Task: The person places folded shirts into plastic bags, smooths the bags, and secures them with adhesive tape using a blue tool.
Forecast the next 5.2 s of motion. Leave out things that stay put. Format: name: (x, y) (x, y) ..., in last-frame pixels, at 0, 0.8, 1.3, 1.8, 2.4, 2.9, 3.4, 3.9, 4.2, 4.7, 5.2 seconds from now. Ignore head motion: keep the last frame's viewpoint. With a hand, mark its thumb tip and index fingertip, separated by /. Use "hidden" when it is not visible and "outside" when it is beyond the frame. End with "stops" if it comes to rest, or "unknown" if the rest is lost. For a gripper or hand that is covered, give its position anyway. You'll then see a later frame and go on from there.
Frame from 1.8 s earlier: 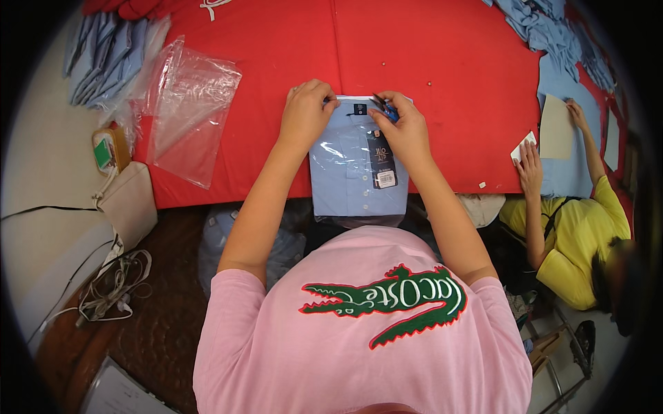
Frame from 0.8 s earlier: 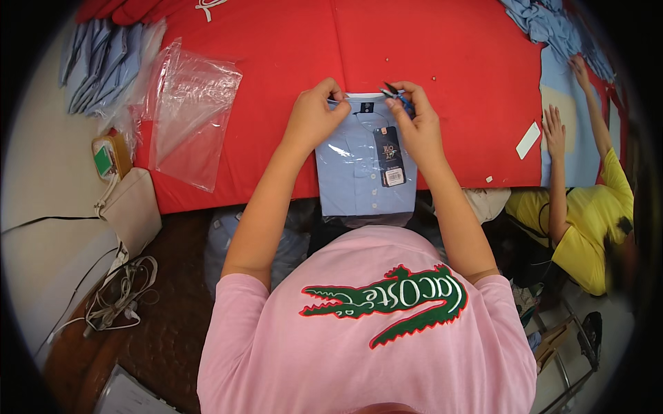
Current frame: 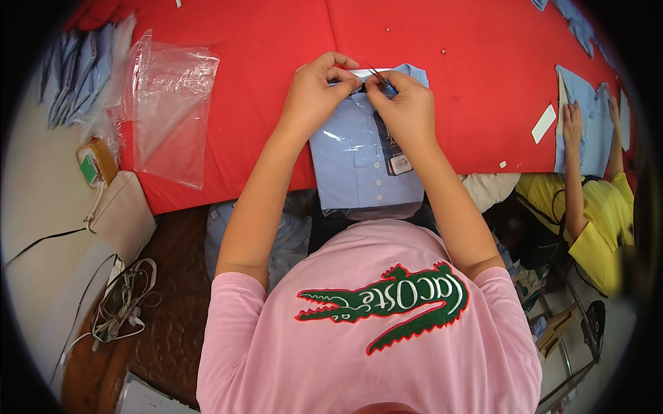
left hand: (353, 80)/(353, 66) (356, 74)/(356, 62) (355, 74)/(355, 61) (345, 70)/(345, 60) (345, 71)/(344, 58) (348, 69)/(347, 58) (348, 69)/(348, 59) (348, 69)/(348, 59) (347, 70)/(347, 60) (350, 69)/(349, 60) (337, 123)/(334, 108)
right hand: (369, 86)/(376, 78) (382, 91)/(388, 76) (379, 86)/(384, 74) (365, 90)/(370, 77) (365, 88)/(369, 76) (370, 89)/(375, 78) (372, 85)/(376, 73) (368, 85)/(372, 74) (367, 86)/(371, 75) (371, 82)/(373, 73) (378, 57)/(365, 55)

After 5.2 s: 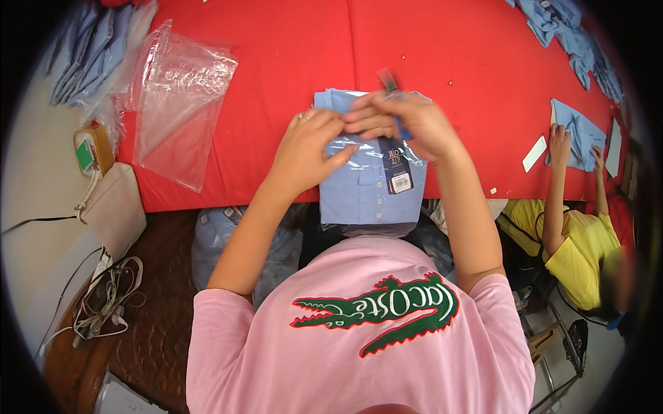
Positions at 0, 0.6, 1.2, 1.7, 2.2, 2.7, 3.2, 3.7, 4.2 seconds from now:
blue thread snips: (396, 103) (485, 82) (469, 134) (469, 134) (469, 134) (467, 121) (447, 107) (392, 105) (392, 113)
left hand: (345, 141)/(344, 126) (337, 143)/(340, 122) (348, 149)/(350, 141) (347, 150)/(349, 145) (348, 149)/(349, 146) (347, 121)/(343, 115) (351, 100)/(347, 91) (355, 108)/(351, 97) (351, 102)/(348, 94)
right hand: (392, 83)/(379, 79) (470, 60)/(460, 39) (389, 127)/(377, 108) (391, 97)/(389, 73) (366, 96)/(369, 96) (470, 114)/(479, 111) (451, 97)/(439, 88) (379, 106)/(378, 105) (375, 118)/(378, 117)

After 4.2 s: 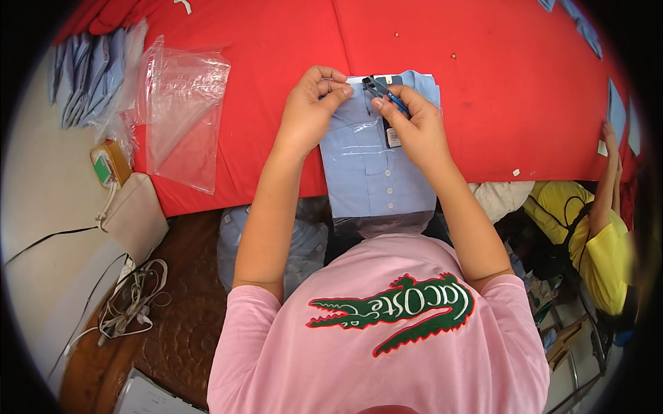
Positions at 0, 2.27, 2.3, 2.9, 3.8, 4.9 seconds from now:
folded light blue shirt in clear plastic bag: (379, 151) (380, 151) (381, 150) (378, 156) (377, 151) (585, 129)
blue thread snips: (388, 96) (476, 90) (480, 92) (490, 110) stops
left hand: (349, 90)/(345, 82) (352, 101)/(344, 88) (350, 102)/(342, 90) (351, 124)/(349, 128) (293, 97)/(281, 90) (551, 175)/(550, 132)
right hand: (374, 103)/(379, 102) (465, 86)/(471, 80) (470, 89)/(478, 82) (378, 127)/(377, 125) (442, 94)/(453, 72) (591, 155)/(592, 135)

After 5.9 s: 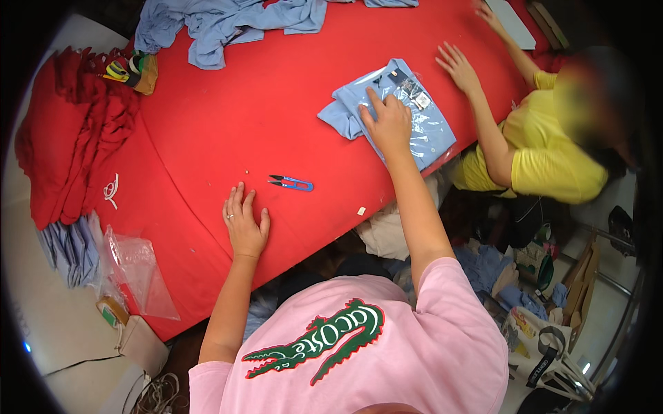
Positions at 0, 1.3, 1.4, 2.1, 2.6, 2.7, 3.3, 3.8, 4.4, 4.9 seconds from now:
folded light blue shirt in clear plastic bag: (396, 115) (395, 122) (395, 122) (395, 122) (395, 122) (395, 122) (395, 117) (375, 156) (258, 240) (201, 236)
right hand: (363, 108)/(371, 91) (293, 210)/(283, 194) (295, 209)/(284, 194) (296, 208)/(284, 194) (296, 208)/(285, 194) (296, 208)/(285, 195) (397, 112)/(418, 96) (397, 171)/(404, 161) (273, 270)/(269, 264) (278, 227)/(296, 216)

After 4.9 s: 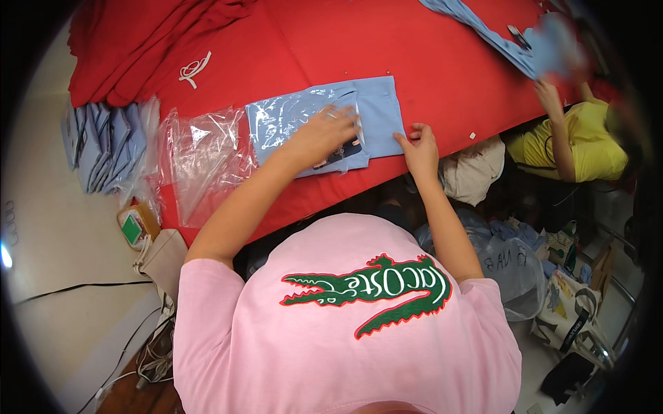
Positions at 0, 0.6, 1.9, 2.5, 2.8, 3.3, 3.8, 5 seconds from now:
folded light blue shirt in clear plastic bag: (311, 127) (293, 131) (303, 148) (303, 150) (314, 154) (315, 95) (280, 69) (302, 82)
left hand: (332, 139)/(354, 124) (304, 140)/(315, 135) (308, 120)/(315, 99) (319, 103)/(316, 98) (333, 91)/(325, 89) (263, 53)/(259, 54) (273, 151)/(270, 142) (319, 132)/(330, 110)
right hand: (397, 135)/(413, 130) (368, 132)/(375, 126) (340, 165)/(344, 161) (356, 163)/(357, 161) (381, 142)/(379, 142) (378, 47)/(377, 45) (370, 120)/(365, 112) (356, 183)/(346, 172)

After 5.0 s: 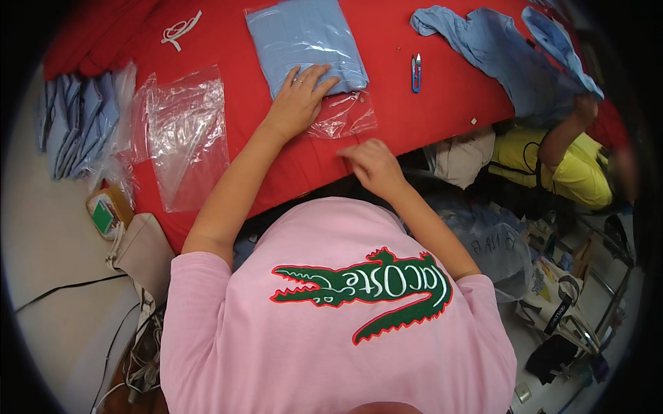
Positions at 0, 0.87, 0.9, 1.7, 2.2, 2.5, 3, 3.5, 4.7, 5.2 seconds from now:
folded light blue shirt in clear plastic bag: (307, 47) (318, 54) (318, 55) (320, 55) (316, 54) (328, 42) (334, 46) (329, 44) (317, 54) (319, 55)
left hand: (319, 102)/(335, 79) (313, 129)/(311, 112) (312, 134)/(309, 120) (356, 97)/(367, 80) (358, 116)/(374, 85) (358, 120)/(376, 85) (342, 109)/(362, 73) (338, 108)/(358, 75) (349, 106)/(359, 74) unknown
right hand: (357, 160)/(348, 147) (374, 118)/(370, 110) (366, 116)/(360, 109) (357, 129)/(357, 124) (384, 128)/(382, 123) (371, 131)/(371, 124) (342, 120)/(344, 118) (347, 130)/(350, 129) (348, 132)/(351, 129) (349, 156)/(347, 148)

